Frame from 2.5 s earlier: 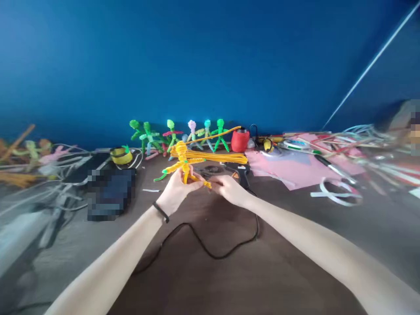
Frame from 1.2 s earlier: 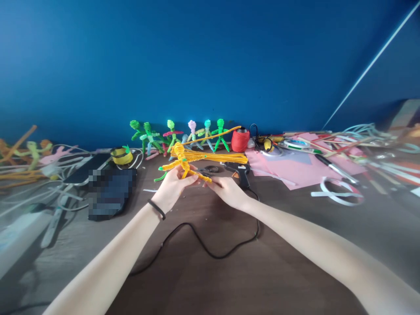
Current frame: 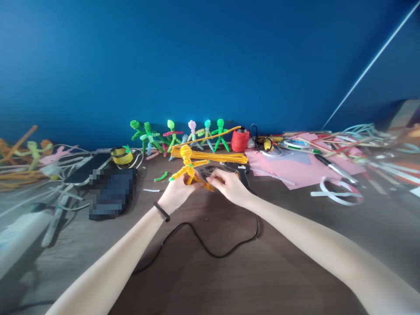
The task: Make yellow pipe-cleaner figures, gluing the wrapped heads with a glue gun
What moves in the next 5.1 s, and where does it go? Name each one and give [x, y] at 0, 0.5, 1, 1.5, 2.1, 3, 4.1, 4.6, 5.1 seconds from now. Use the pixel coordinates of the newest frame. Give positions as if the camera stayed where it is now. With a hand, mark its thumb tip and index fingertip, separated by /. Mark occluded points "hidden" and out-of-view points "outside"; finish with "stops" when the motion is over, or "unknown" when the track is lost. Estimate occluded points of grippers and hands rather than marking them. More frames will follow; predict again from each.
yellow pipe-cleaner figure: [190, 170] [187, 170] [181, 167] [193, 172] [188, 169] [196, 176] [191, 169] stops
left hand: [205, 183]/[201, 181] [204, 179]/[197, 176] [199, 176]/[194, 176] [202, 185]/[201, 184] [205, 184]/[199, 179] [205, 191]/[204, 186] [203, 178]/[201, 177] stops
right hand: [208, 179]/[213, 186] [209, 179]/[213, 188] [203, 194]/[204, 195] [208, 184]/[210, 186] [209, 184]/[213, 194] [208, 181]/[212, 188] [210, 177]/[217, 186] [208, 180]/[213, 190] [207, 183]/[207, 195]

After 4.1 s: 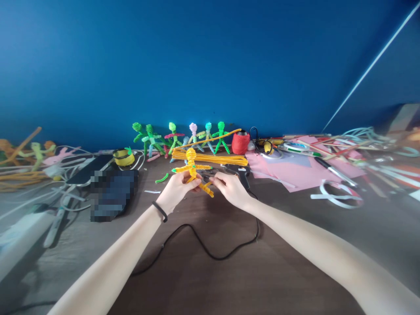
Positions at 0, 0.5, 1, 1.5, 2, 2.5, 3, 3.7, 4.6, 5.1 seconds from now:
yellow pipe-cleaner figure: [192, 171] [193, 171] [191, 170] [193, 171] [202, 177] [195, 173] [189, 169] [199, 176] [196, 172] [202, 178]
left hand: [204, 180]/[202, 179] [205, 179]/[201, 180] [204, 178]/[201, 178] [199, 179]/[196, 180] [208, 190]/[206, 183] [207, 185]/[204, 180] [201, 178]/[198, 177] [207, 187]/[204, 183] [204, 181]/[200, 180] [206, 189]/[207, 184]
right hand: [211, 179]/[217, 188] [209, 182]/[214, 192] [208, 185]/[208, 197] [205, 194]/[206, 199] [208, 185]/[213, 192] [210, 180]/[215, 189] [204, 191]/[200, 196] [210, 183]/[210, 186] [201, 200]/[202, 200] [210, 183]/[210, 188]

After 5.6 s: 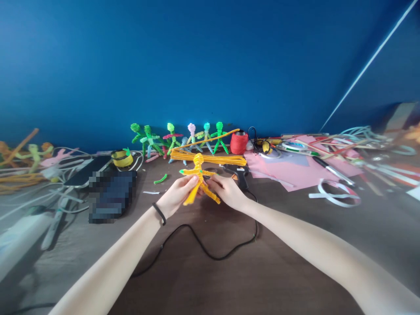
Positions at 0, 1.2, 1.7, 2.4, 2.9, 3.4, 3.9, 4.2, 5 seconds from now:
yellow pipe-cleaner figure: [198, 177] [196, 180] [195, 180] [190, 175] [196, 180] [203, 180] [200, 177] [194, 175] [190, 174]
left hand: [202, 178]/[206, 184] [201, 189]/[204, 183] [205, 188]/[204, 183] [203, 181]/[199, 175] [193, 188]/[200, 183] [205, 189]/[205, 181] [205, 183]/[203, 178] [203, 180]/[197, 176] [200, 179]/[191, 176]
right hand: [209, 182]/[212, 190] [206, 185]/[209, 190] [206, 183]/[209, 188] [204, 192]/[203, 197] [205, 192]/[205, 193] [211, 179]/[212, 186] [207, 180]/[207, 183] [203, 190]/[206, 192] [205, 185]/[203, 188]

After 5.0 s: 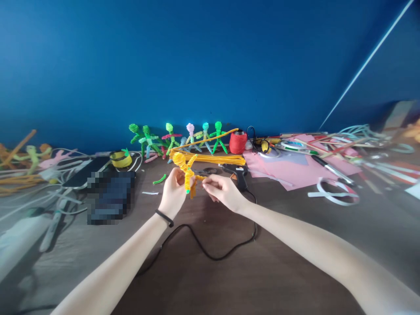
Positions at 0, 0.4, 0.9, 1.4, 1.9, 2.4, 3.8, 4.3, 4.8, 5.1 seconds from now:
yellow pipe-cleaner figure: [188, 174] [188, 176] [194, 178] [198, 181] [196, 178] [199, 178] [201, 182] [203, 184] [197, 179] [197, 178]
left hand: [199, 179]/[189, 176] [201, 179]/[193, 175] [206, 185]/[197, 179] [208, 187]/[203, 182] [205, 185]/[201, 179] [206, 182]/[201, 178] [204, 186]/[209, 184] [205, 190]/[207, 190] [202, 182]/[201, 179] [201, 182]/[202, 180]
right hand: [204, 186]/[202, 188] [203, 191]/[203, 179] [202, 189]/[205, 185] [206, 181]/[208, 183] [204, 190]/[201, 184] [207, 187]/[204, 186] [205, 192]/[205, 196] [207, 197]/[209, 199] [204, 189]/[205, 189] [205, 189]/[206, 190]

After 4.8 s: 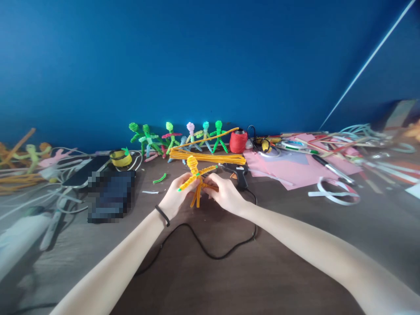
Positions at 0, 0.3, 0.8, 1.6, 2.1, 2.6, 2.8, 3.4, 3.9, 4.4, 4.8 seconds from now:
yellow pipe-cleaner figure: [197, 178] [198, 177] [198, 179] [192, 176] [196, 178] [194, 177] [194, 176] [194, 176] [208, 177] [211, 175] [216, 170]
left hand: [202, 181]/[201, 179] [201, 181]/[202, 179] [202, 183]/[204, 178] [195, 176]/[196, 176] [199, 185]/[201, 180] [198, 182]/[199, 180] [197, 182]/[199, 180] [198, 182]/[201, 178] [202, 188]/[208, 184] [197, 158]/[202, 157] [211, 157]/[213, 159]
right hand: [204, 189]/[206, 189] [205, 188]/[206, 189] [206, 188]/[203, 190] [205, 181]/[202, 189] [200, 190]/[202, 192] [201, 196]/[201, 193] [200, 196]/[199, 193] [201, 192]/[199, 191] [204, 182]/[202, 185] [207, 179]/[210, 185] [208, 176]/[211, 180]

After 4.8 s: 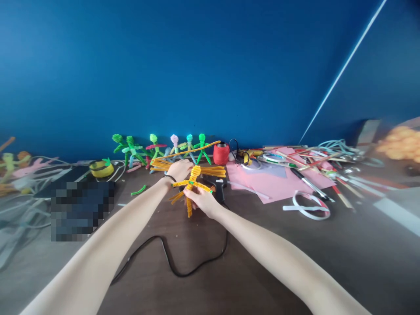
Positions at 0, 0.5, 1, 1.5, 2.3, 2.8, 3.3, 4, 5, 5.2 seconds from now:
yellow pipe-cleaner figure: [192, 186] [193, 185] [196, 184] [194, 184] [194, 184] [185, 191] [182, 193] stops
long yellow pipe cleaner: hidden [178, 151] [170, 154] [153, 258] [161, 248] [150, 257] [148, 263] [146, 265] stops
left hand: [192, 171]/[193, 173] [185, 155]/[193, 154] [171, 154]/[176, 164] [183, 207]/[175, 222] [183, 212]/[187, 222] [179, 204]/[176, 212] [178, 206]/[178, 212] [178, 208]/[178, 210] [179, 210]/[179, 210] [180, 209]/[174, 208]
right hand: [183, 192]/[186, 196] [183, 191]/[187, 196] [188, 188]/[189, 193] [189, 190]/[191, 191] [189, 187]/[190, 189] [177, 200]/[177, 202] [175, 200]/[175, 202] [174, 201]/[175, 199] [179, 198]/[178, 201] [178, 200]/[179, 201]

